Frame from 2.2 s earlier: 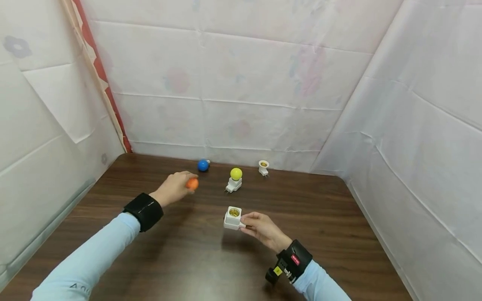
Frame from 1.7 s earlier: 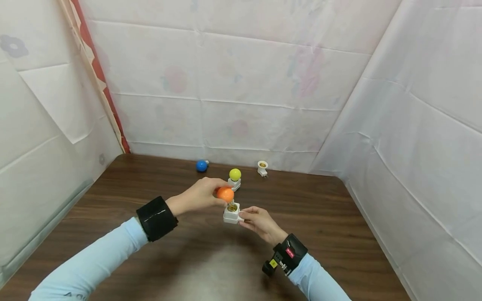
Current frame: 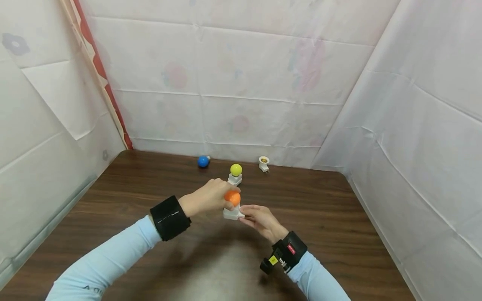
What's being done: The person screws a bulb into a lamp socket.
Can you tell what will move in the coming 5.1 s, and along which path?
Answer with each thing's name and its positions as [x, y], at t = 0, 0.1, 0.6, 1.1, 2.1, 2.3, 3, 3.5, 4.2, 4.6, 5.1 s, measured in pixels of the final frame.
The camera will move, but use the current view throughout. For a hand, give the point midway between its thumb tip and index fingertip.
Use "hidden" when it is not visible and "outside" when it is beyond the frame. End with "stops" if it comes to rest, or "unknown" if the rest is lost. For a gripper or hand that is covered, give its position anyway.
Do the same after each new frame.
left hand: [230, 202] [229, 203] [229, 203] [231, 198] [227, 195] stops

